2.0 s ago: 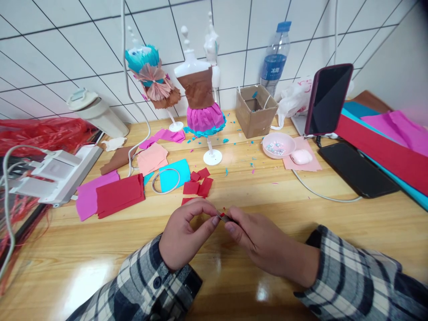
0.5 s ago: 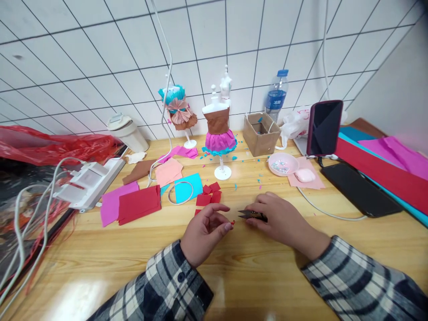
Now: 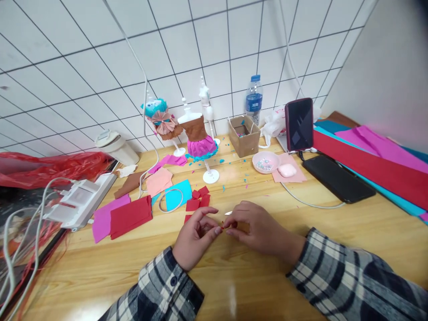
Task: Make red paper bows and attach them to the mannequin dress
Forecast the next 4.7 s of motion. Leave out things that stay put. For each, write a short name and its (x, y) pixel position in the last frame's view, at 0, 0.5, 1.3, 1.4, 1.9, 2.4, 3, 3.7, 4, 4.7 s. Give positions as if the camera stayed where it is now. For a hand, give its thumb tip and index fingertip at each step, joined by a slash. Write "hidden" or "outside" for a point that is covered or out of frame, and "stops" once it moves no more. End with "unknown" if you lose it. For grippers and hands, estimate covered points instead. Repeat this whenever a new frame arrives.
left hand: (224, 227)/(217, 213) (226, 230)/(219, 214) (222, 230)/(215, 210) (222, 230)/(215, 210) (223, 236)/(218, 210) (224, 231)/(224, 231) (222, 225)/(219, 228) (221, 224)/(217, 225) (220, 224)/(217, 214) (224, 227)/(221, 227)

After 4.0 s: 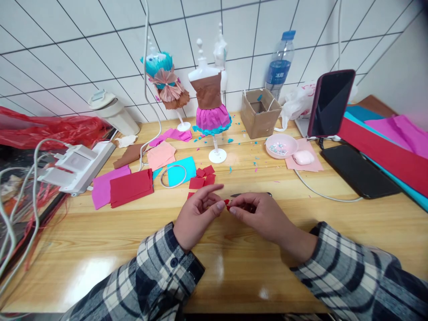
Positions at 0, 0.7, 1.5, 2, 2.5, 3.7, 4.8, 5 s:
left hand: (227, 204)/(222, 194) (229, 208)/(225, 208) (226, 208)/(223, 212) (229, 210)/(227, 211) (229, 210)/(227, 212) (233, 211)/(227, 205) stops

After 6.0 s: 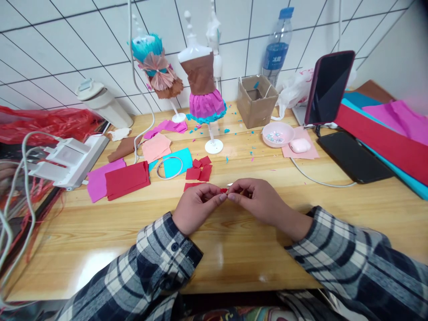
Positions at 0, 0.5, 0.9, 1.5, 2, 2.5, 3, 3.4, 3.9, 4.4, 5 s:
small red paper bow: (224, 191) (225, 192) (224, 188) (224, 194) (223, 194) (225, 191) (223, 195) (222, 196) (246, 176) (240, 176) (240, 176)
mannequin with pink skirt: (203, 86) (203, 86) (203, 86) (203, 86) (203, 86) (203, 86) (203, 86) (203, 86) (203, 86) (203, 86) (174, 99)
left hand: (229, 197)/(223, 199) (228, 199)/(225, 195) (229, 195)/(223, 198) (228, 202)/(221, 201) (227, 203)/(221, 202) (230, 199)/(225, 195) (230, 201)/(223, 201) (228, 201)/(222, 201) (197, 183)/(196, 182) (209, 143)/(203, 138) (196, 147)/(197, 148)
right hand: (230, 196)/(228, 199) (230, 195)/(230, 198) (230, 193)/(227, 195) (228, 198)/(228, 201) (230, 195)/(228, 196) (230, 191)/(230, 194) (228, 195)/(230, 198) (227, 199)/(228, 200) (252, 175)/(250, 177) (252, 175)/(250, 180) (254, 171)/(253, 176)

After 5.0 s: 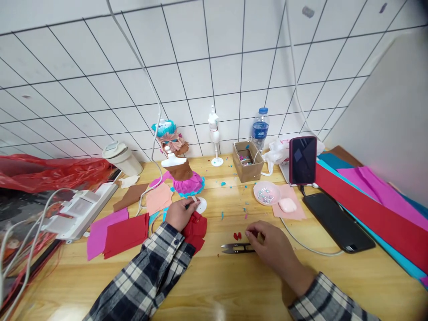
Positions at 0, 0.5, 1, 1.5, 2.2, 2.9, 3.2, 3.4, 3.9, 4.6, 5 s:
mannequin with pink skirt: (183, 175) (188, 175) (191, 178) (202, 174) (198, 175) stops
thin tape ring: (168, 222) (168, 222) (168, 222) (168, 222) (168, 222) (168, 222) (168, 222) (168, 222) (168, 222) (119, 235) (174, 230)
turquoise paper piece: (165, 213) (165, 213) (165, 213) (165, 213) (178, 232) (169, 247) (147, 238) (141, 255) (172, 240) stops
stack of red paper sheets: (127, 235) (127, 235) (127, 235) (127, 235) (127, 235) (127, 235) (116, 253) (119, 266) stops
pile of small red paper pieces: (197, 227) (197, 227) (197, 227) (197, 227) (198, 234) (197, 234) (159, 225) (160, 221) (164, 216) stops
thin red paper strip: hidden hidden hidden (237, 238) (224, 248) (221, 264) (226, 253) (227, 253) (227, 256) (227, 255) (228, 260)
left hand: (198, 202)/(199, 201) (199, 203)/(201, 202) (200, 204)/(199, 209) (208, 205)/(208, 202) (188, 237)/(189, 231) (213, 257)/(214, 259) (171, 266)/(169, 238) (177, 266)/(175, 237) (176, 264)/(180, 243) (121, 234)/(122, 228) (178, 222)/(180, 217)
right hand: (250, 234)/(249, 238) (216, 170)/(210, 166) (201, 167)/(202, 162) (234, 237)/(230, 234) (226, 250)/(226, 231) (227, 266)/(226, 258) (231, 257)/(223, 247) (231, 258)/(221, 250) (233, 259)/(230, 249) (234, 259)/(227, 249) (234, 262)/(230, 255)

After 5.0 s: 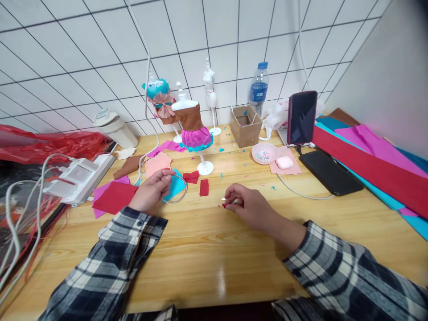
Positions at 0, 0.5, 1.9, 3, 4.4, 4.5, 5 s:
thin red paper strip: (225, 205) (222, 211) (218, 211) (218, 213) (214, 207) (213, 207) (219, 214)
left hand: (175, 177)/(177, 176) (224, 215)/(221, 219) (215, 209)/(216, 217) (211, 209)/(212, 217) (204, 208)/(210, 210) (203, 207)/(209, 210) (196, 206)/(197, 183)
right hand: (230, 207)/(227, 201) (227, 211)/(229, 206) (223, 213)/(220, 213) (223, 217)/(218, 213) (221, 202)/(217, 203) (222, 204)/(222, 204) (218, 215)/(220, 209)

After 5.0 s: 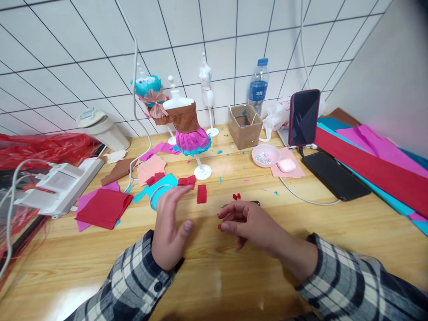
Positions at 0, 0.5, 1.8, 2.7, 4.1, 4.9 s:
small red paper bow: (236, 196) (236, 196) (236, 196) (236, 196) (236, 196) (221, 217)
thin red paper strip: (220, 226) (217, 228) (217, 225) (219, 227) (243, 190) (237, 209)
left hand: (193, 221)/(194, 192) (211, 227)/(210, 239) (212, 228)/(213, 231) (217, 232)/(217, 237) (230, 196)/(228, 193) (222, 222)/(209, 216)
right hand: (219, 228)/(220, 220) (222, 221)/(218, 220) (220, 224)/(218, 231) (219, 224)/(223, 227) (242, 189)/(244, 193) (238, 195)/(232, 200)

